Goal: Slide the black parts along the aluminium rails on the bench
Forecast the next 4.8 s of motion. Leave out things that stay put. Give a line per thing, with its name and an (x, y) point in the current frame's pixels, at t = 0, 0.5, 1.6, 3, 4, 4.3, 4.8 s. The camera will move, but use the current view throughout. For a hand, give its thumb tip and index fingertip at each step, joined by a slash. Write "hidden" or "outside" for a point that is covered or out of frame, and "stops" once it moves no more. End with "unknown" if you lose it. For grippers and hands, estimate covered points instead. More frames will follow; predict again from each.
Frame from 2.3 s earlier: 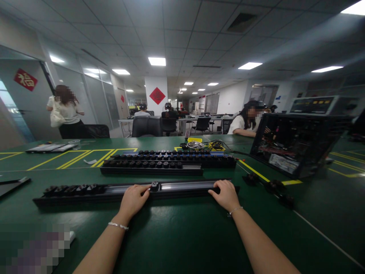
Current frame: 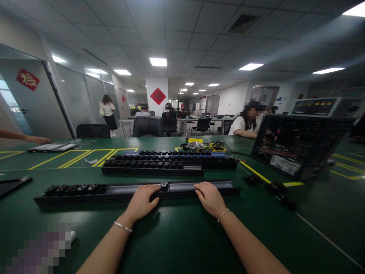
small black slider block: (164, 186) (166, 186) (168, 186) (174, 185) (179, 185) (181, 185) (185, 186)
right hand: (197, 190)/(193, 188) (181, 199)/(175, 189) (179, 199)/(170, 188) (187, 197)/(177, 189) (192, 196)/(182, 190) (193, 195)/(184, 190) (195, 194)/(187, 190)

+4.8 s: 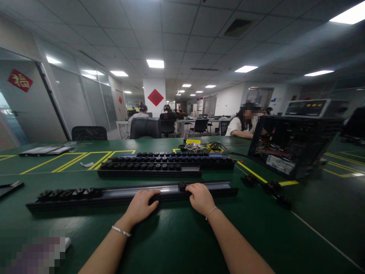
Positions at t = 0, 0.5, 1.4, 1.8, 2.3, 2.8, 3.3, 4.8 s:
small black slider block: (182, 187) (184, 187) (187, 187) (188, 185) (191, 185) (195, 184) (196, 185) (201, 185)
left hand: (157, 202)/(161, 192) (157, 202)/(161, 192) (157, 201)/(160, 192) (156, 201)/(160, 192) (157, 201)/(160, 192) (152, 195)/(155, 190) (108, 189)/(99, 189) (108, 191)/(99, 190)
right hand: (193, 196)/(185, 192) (195, 195)/(187, 191) (195, 191)/(191, 190) (187, 187)/(188, 183) (190, 186)/(191, 184) (193, 186)/(195, 184) (194, 186)/(196, 185) (200, 185)/(201, 184)

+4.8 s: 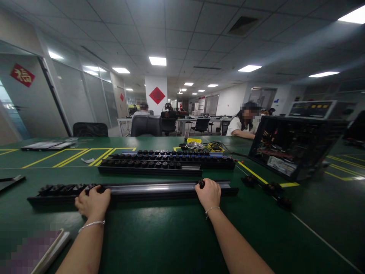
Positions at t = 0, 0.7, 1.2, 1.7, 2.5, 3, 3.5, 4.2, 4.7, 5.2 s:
small black slider block: (201, 184) (204, 183) (205, 184) (209, 183) (215, 183) (219, 183) (224, 183) (231, 181) (239, 183) (254, 190)
right hand: (200, 184)/(201, 183) (202, 184)/(204, 181) (203, 184)/(205, 181) (207, 184)/(209, 181) (213, 184)/(215, 181) (217, 184)/(219, 181) (221, 183)/(225, 181) (227, 183)/(230, 179) (234, 182)/(238, 181) (250, 190)/(256, 190)

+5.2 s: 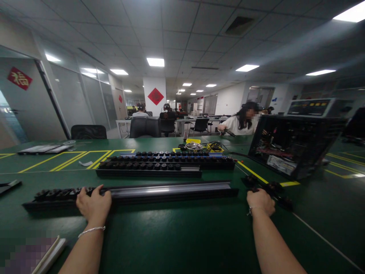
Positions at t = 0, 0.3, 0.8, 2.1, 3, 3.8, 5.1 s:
small black slider block: (95, 190) (93, 191) (94, 192) (102, 190) (111, 190) (121, 189) (134, 189)
left hand: (107, 190)/(102, 187) (105, 190)/(98, 189) (105, 191)/(97, 189) (110, 189)/(99, 188) (117, 187)/(108, 185) (125, 188)/(118, 183) (138, 188)/(132, 184)
right hand: (250, 190)/(257, 190) (253, 190)/(257, 185) (196, 189)/(193, 182) stops

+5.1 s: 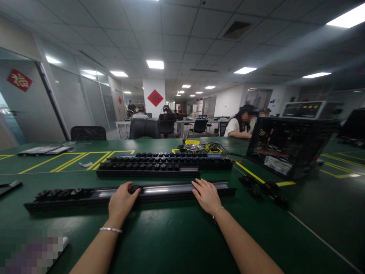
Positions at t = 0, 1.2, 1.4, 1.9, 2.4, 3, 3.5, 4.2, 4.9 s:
small black slider block: (134, 189) (150, 188) (151, 188) (153, 188) (155, 188) (157, 188) (159, 188) (162, 188) (164, 188)
left hand: (138, 188)/(132, 184) (147, 192)/(146, 188) (148, 193)/(148, 187) (151, 196)/(150, 187) (153, 198)/(152, 188) (154, 198)/(155, 187) (155, 199)/(156, 189) (156, 201)/(158, 189) (157, 202)/(160, 189)

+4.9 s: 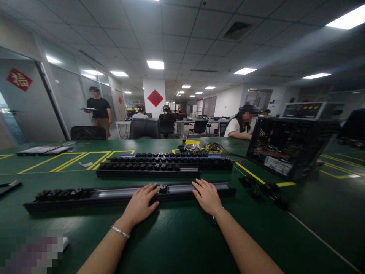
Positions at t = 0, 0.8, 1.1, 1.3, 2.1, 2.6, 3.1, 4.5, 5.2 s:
small black slider block: (164, 188) (166, 188) (167, 188) (168, 188) (168, 188) (172, 187) (175, 186) (180, 186) (183, 186)
right hand: (194, 189)/(192, 183) (194, 189)/(192, 183) (194, 189)/(192, 183) (186, 191)/(185, 183) (168, 188)/(167, 183) (171, 188)/(172, 182) (173, 188)/(174, 182) (178, 187)/(179, 181) (182, 187)/(182, 181)

